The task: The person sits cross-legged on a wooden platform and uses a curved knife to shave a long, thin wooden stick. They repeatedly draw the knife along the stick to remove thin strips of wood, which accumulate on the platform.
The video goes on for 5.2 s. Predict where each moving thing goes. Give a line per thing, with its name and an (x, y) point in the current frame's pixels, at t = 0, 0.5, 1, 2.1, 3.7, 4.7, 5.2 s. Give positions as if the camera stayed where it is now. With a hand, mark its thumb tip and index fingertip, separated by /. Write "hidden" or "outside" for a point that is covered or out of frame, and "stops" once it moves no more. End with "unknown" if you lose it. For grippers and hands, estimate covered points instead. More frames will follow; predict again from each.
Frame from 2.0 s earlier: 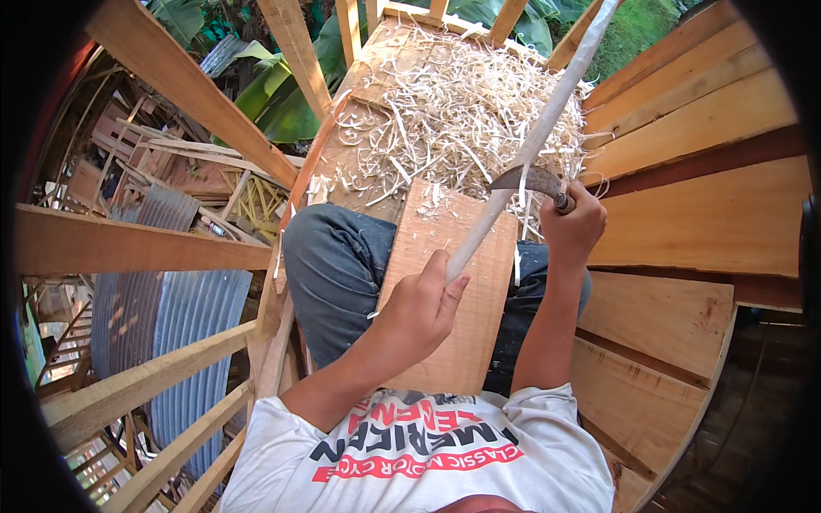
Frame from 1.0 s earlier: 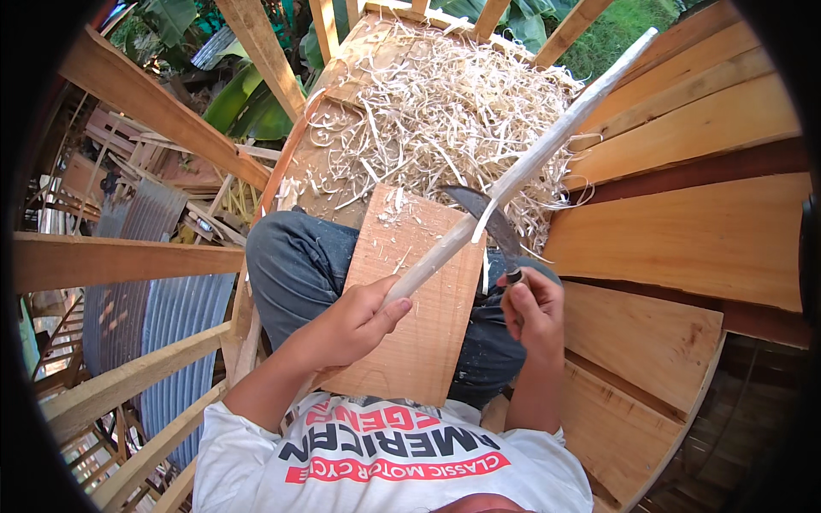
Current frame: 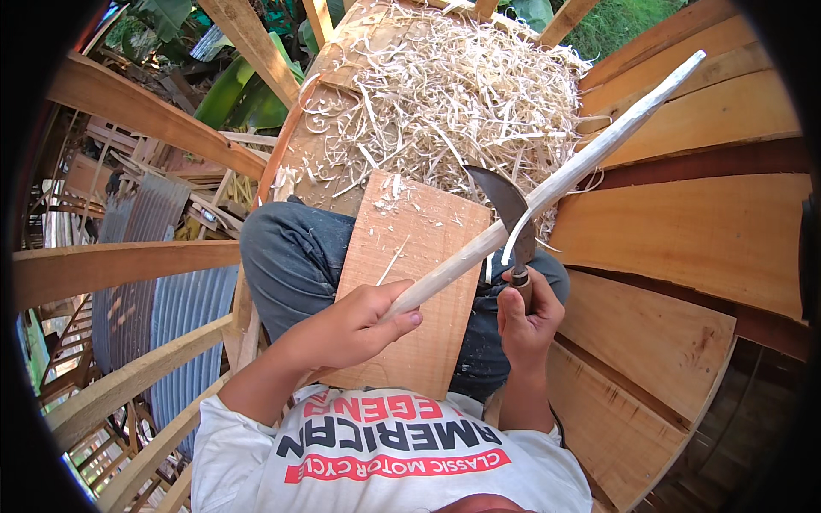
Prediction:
long pale wooden stick: (523, 214) (502, 210) (501, 216) (493, 210) (503, 214) (487, 203) (482, 203)
curved knife with wooden handle: (518, 219) (473, 242) (480, 257) (481, 240) (524, 221) (477, 258) (462, 257)
left hand: (419, 319)/(411, 324) (412, 311)/(408, 314) (410, 315)/(404, 319) (401, 316)/(396, 320) (390, 320)/(385, 320) (399, 309)/(393, 321) (399, 308)/(393, 320)
right hand: (500, 290)/(506, 273) (474, 305)/(476, 297) (502, 310)/(492, 309) (486, 308)/(487, 299) (520, 290)/(505, 297) (480, 305)/(483, 294) (469, 291)/(485, 283)

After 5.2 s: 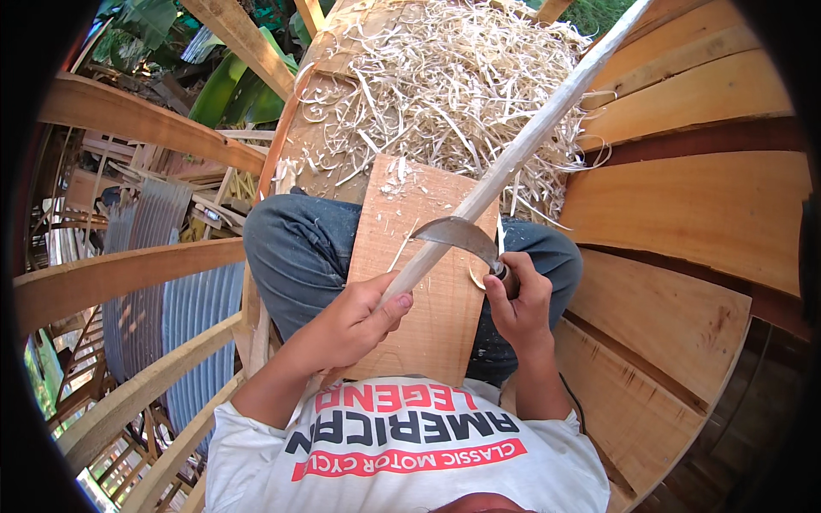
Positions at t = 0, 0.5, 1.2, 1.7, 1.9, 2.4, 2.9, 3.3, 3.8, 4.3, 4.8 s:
long pale wooden stick: (493, 183) (496, 188) (543, 245) (476, 181) (475, 185) (510, 204) (503, 189) (411, 163) (439, 136) (469, 158) (478, 167)
curved knife with wooden handle: (473, 240) (487, 241) (641, 151) (460, 233) (466, 236) (509, 239) (513, 215) (549, 145) (449, 216) (472, 208) (500, 185)
left hand: (412, 297)/(406, 309) (422, 304)/(420, 305) (438, 350)/(432, 359) (399, 284)/(403, 301) (405, 298)/(399, 298) (424, 324)/(416, 315) (412, 325)/(406, 312) (360, 310)/(360, 313) (374, 277)/(374, 287) (398, 306)/(387, 298) (405, 308)/(394, 303)
right hand: (483, 275)/(499, 266) (489, 254)/(522, 262) (619, 187)/(609, 220) (470, 252)/(502, 267) (469, 250)/(511, 263) (507, 249)/(552, 250) (511, 222)/(560, 228) (549, 174)/(565, 204) (454, 238)/(491, 257) (473, 224)/(528, 226) (502, 196)/(556, 206)

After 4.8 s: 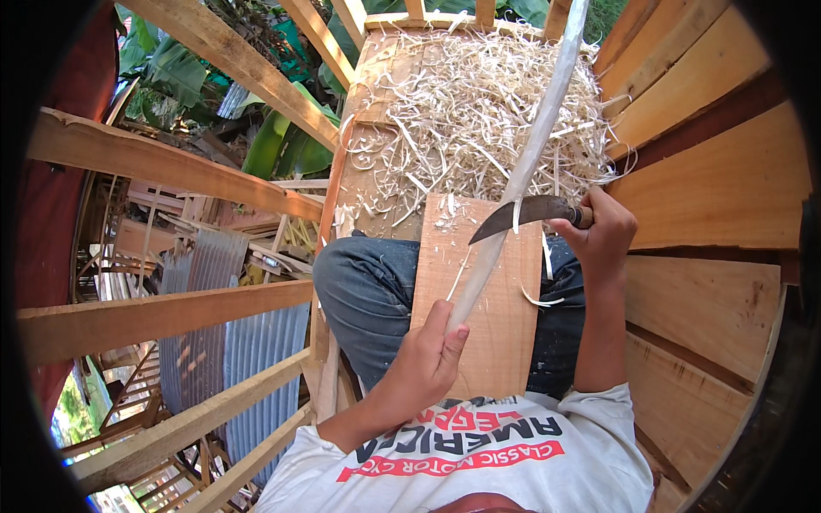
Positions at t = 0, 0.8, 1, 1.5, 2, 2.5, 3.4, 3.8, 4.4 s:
long pale wooden stick: (513, 195) (497, 182) (500, 183) (501, 192) (492, 197) (492, 197) (492, 193) (505, 195) (491, 194)
curved knife with wooden handle: (536, 208) (507, 216) (497, 239) (509, 225) (496, 265) (521, 230) (502, 249) (533, 217) (506, 244)
left hand: (464, 325)/(455, 323) (437, 314)/(435, 323) (439, 318)/(437, 326) stops
right hand: (538, 217)/(589, 218) (533, 268)/(532, 245) (532, 280)/(531, 254) (527, 295)/(526, 268) (536, 289)/(534, 261) (539, 298)/(536, 271) (539, 294)/(537, 268) (549, 285)/(546, 264) (539, 292)/(537, 268)

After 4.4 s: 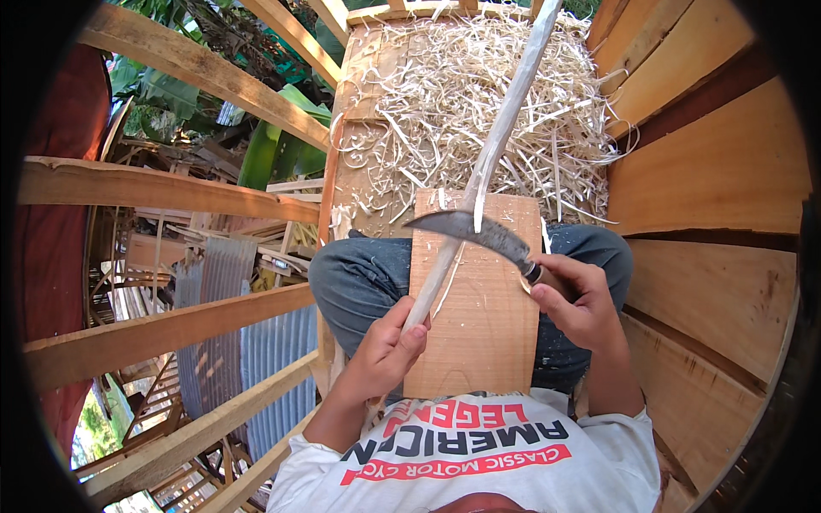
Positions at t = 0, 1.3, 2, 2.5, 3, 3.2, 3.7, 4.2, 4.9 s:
long pale wooden stick: (477, 187) (488, 195) (458, 196) (536, 229) (491, 204) (491, 201) (467, 199) (500, 224) (481, 220)
curved knife with wooden handle: (498, 239) (510, 225) (500, 245) (639, 134) (510, 220) (516, 210) (515, 228) (558, 152) (493, 254)
left hand: (425, 326)/(429, 331) (437, 334)/(427, 315) (424, 329)/(413, 314) (448, 364)/(441, 348) (446, 338)/(434, 325) (445, 338)/(435, 325) (428, 337)/(424, 336) (448, 361)/(447, 363) (437, 340)/(428, 327)
right hand: (536, 289)/(533, 263) (530, 258)/(559, 259) (518, 265)/(551, 276) (618, 177)/(624, 210) (522, 239)/(563, 253) (530, 225)/(571, 239) (532, 247)/(563, 264) (576, 179)/(594, 211) (512, 275)/(553, 284)

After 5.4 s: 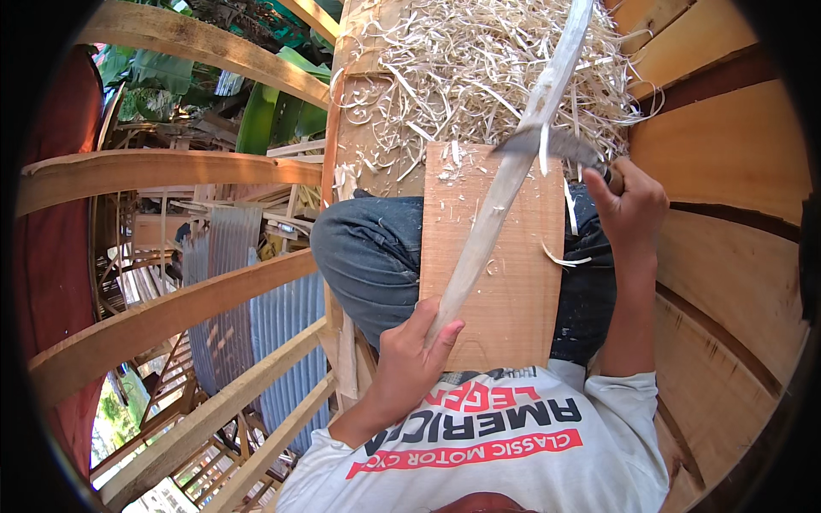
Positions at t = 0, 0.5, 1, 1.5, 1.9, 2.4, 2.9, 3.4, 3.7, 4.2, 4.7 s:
long pale wooden stick: (508, 182) (486, 175) (532, 199) (465, 176) (479, 173) (497, 181) (438, 175) (502, 185) (579, 220) (473, 172) (495, 185)
curved knife with wooden handle: (564, 145) (605, 145) (614, 98) (494, 229) (502, 212) (548, 156) (546, 196) (553, 146) (625, 91) (574, 151) (494, 246)
left hand: (459, 325)/(447, 305) (439, 313)/(427, 299) (457, 337)/(443, 322) (425, 310)/(419, 299) (432, 314)/(430, 302) (445, 326)/(439, 316) (406, 297)/(424, 315) (434, 329)/(445, 349) (447, 358)/(453, 372) (416, 300)/(426, 331) (440, 303)/(437, 330)
right hand: (586, 161)/(620, 191) (598, 178)/(619, 208) (614, 140)/(629, 174) (517, 248)/(559, 254) (520, 230)/(572, 234) (574, 165)/(608, 194) (555, 222)/(588, 232) (562, 174)/(596, 203) (628, 127)/(633, 167) (572, 201)/(579, 218) (514, 271)/(545, 273)

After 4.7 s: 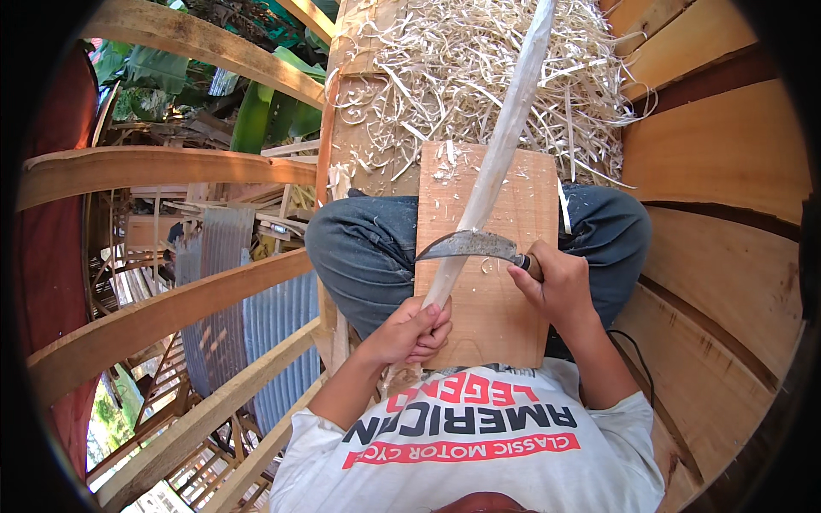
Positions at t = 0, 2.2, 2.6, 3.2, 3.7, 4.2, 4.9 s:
long pale wooden stick: (489, 183) (501, 191) (577, 203) (494, 172) (526, 179) (500, 179) (570, 216)
curved knife with wooden handle: (488, 245) (513, 231) (655, 97) (503, 221) (636, 101) (501, 210) (632, 115)
left hand: (434, 301)/(432, 329) (450, 295)/(447, 324) (475, 319)/(465, 345) (442, 289)/(444, 321) (448, 306)/(447, 339) (444, 299)/(459, 314) (476, 334)/(483, 323)
right hand: (508, 270)/(539, 271) (511, 238)/(566, 228) (636, 126)/(638, 162) (505, 235)/(556, 236) (633, 127)/(634, 168) (500, 228)/(506, 255) (619, 141)/(624, 176)

